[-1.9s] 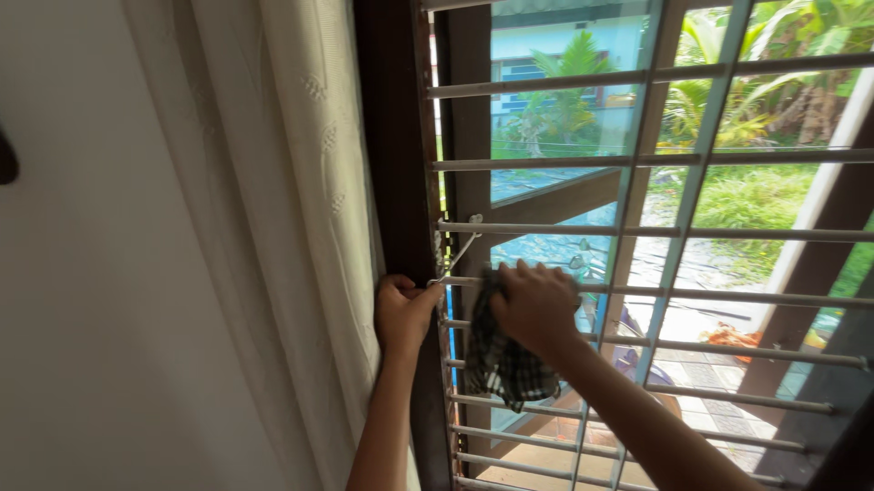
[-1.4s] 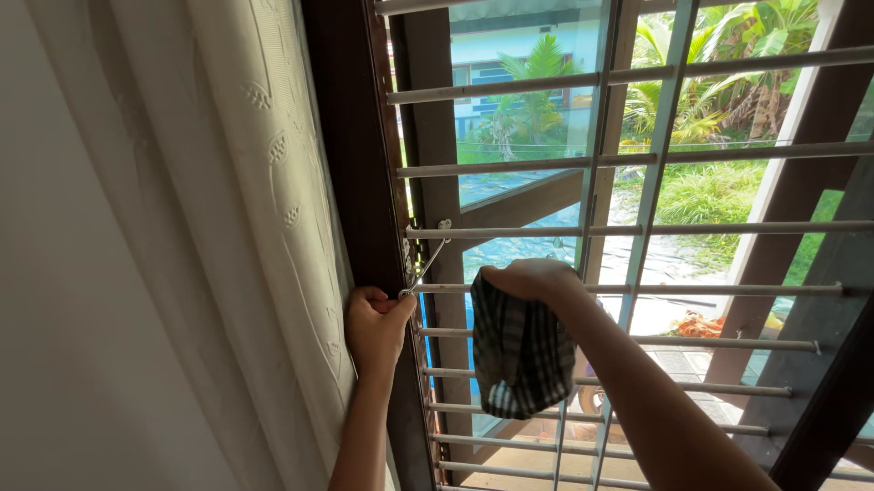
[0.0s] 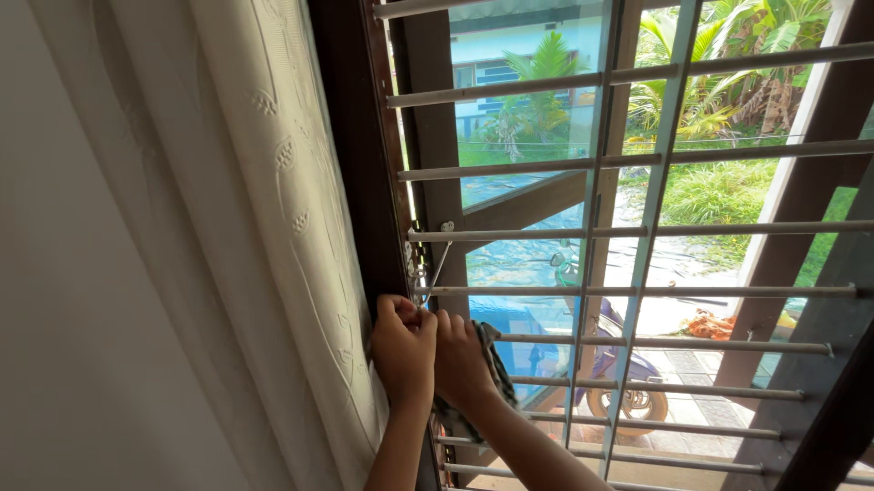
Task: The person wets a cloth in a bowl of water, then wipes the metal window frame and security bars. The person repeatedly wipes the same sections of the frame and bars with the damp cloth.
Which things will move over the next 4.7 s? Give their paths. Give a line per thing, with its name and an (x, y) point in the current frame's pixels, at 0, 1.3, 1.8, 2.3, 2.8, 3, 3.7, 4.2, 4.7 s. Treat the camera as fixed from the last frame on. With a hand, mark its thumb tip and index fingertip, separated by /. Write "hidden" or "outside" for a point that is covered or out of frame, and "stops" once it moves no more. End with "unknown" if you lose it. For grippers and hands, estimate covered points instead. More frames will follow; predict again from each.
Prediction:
dark checkered cloth: (489, 375) (514, 390) (514, 400) (520, 396) (522, 403) (525, 404) (528, 404) (532, 418) (500, 415)
left hand: (427, 310)/(409, 309) (432, 356)/(430, 347) (456, 379)/(461, 337) (458, 382)/(459, 337) (459, 385)/(457, 339) (459, 385)/(457, 339) (463, 381)/(457, 343) (472, 382)/(463, 343) (478, 425)/(469, 422)
right hand: (428, 353)/(432, 331) (481, 316)/(492, 336) (485, 347)/(497, 349) (500, 359)/(507, 349) (490, 337)/(509, 346) (502, 364)/(508, 355) (499, 371)/(504, 353) (497, 362)/(504, 354) (498, 402)/(493, 363)

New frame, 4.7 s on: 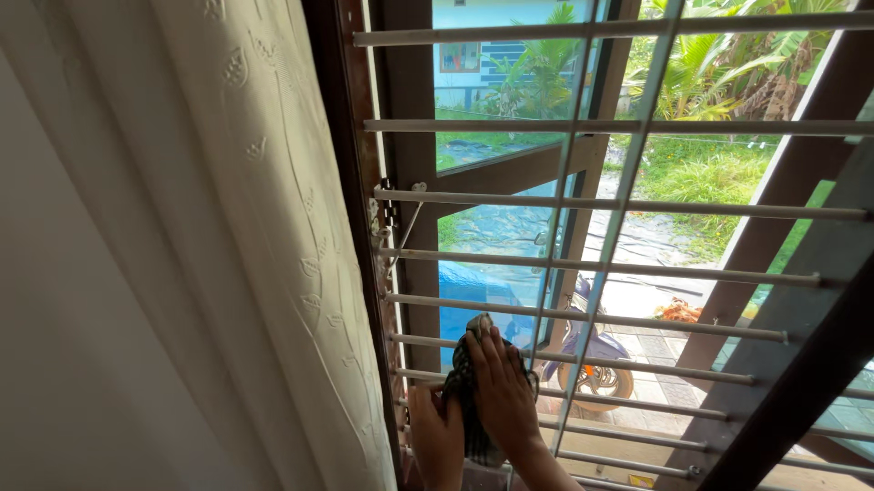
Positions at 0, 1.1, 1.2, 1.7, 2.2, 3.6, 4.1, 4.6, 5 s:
dark checkered cloth: (475, 385) (485, 385) (494, 380) (500, 389) (477, 391) (438, 367) (470, 396) (456, 375) (486, 359)
left hand: (452, 392)/(444, 388) (463, 382)/(474, 358) (473, 380)/(484, 353) (472, 358)/(475, 347) (417, 325)/(406, 324) (395, 316)/(374, 343) stops
right hand: (475, 372)/(473, 332) (475, 367)/(482, 350) (487, 362)/(494, 351) (480, 349)/(488, 348) (448, 354)/(462, 344) (436, 356)/(441, 332) (446, 335)/(459, 348) (451, 354)/(452, 326) (489, 394)/(476, 360)

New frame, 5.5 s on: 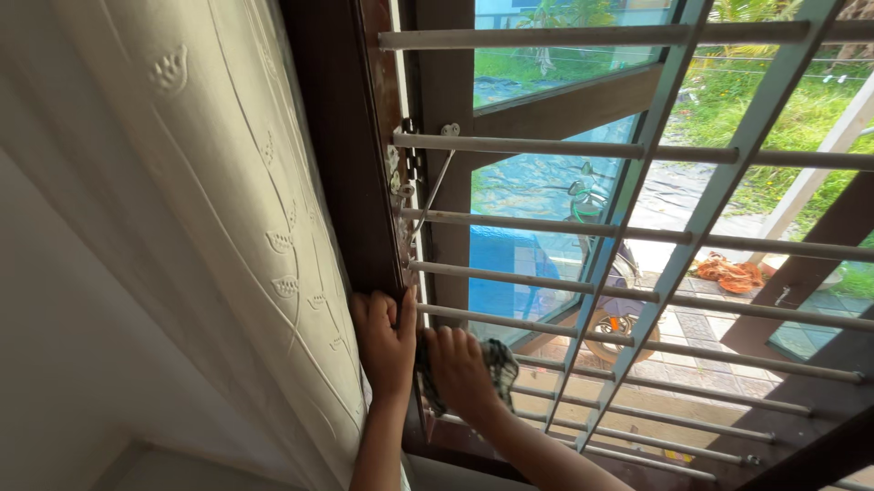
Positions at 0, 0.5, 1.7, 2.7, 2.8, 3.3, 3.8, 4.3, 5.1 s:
dark checkered cloth: (478, 368) (456, 391) (523, 389) (484, 376) (475, 378) (517, 403) (518, 379) (515, 409) (509, 388)
left hand: (412, 292)/(394, 320) (412, 293)/(393, 319) (430, 337)/(404, 356) (428, 338)/(408, 362) (429, 338)/(409, 360) (427, 339)/(412, 360) (428, 338)/(413, 360) (426, 339)/(414, 362) (426, 340)/(420, 366)
right hand: (435, 356)/(435, 331) (430, 352)/(439, 345) (496, 360)/(505, 351) (432, 356)/(445, 348) (446, 362)/(459, 351) (503, 356)/(511, 360) (499, 360)/(507, 357) (491, 353)/(497, 363) (492, 368)/(501, 349)

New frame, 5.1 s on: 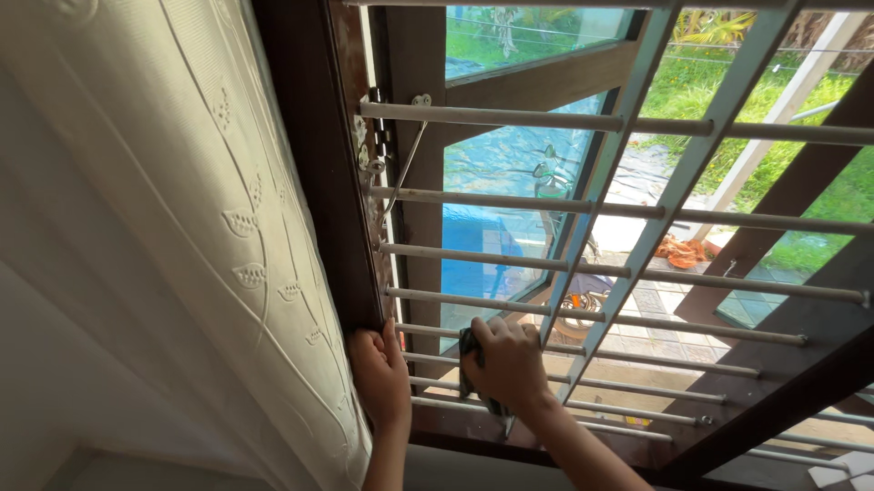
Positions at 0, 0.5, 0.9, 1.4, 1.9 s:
dark checkered cloth: (485, 371) (503, 392) (481, 353) (477, 365) (494, 364)
left hand: (395, 325)/(388, 353) (446, 352)/(438, 377) (460, 360)/(462, 355) (456, 367)/(456, 354) (460, 362)/(465, 353)
right hand: (466, 351)/(475, 330) (467, 341)/(483, 351) (468, 344)/(474, 326) (474, 402)/(473, 370) (461, 394)/(479, 358)

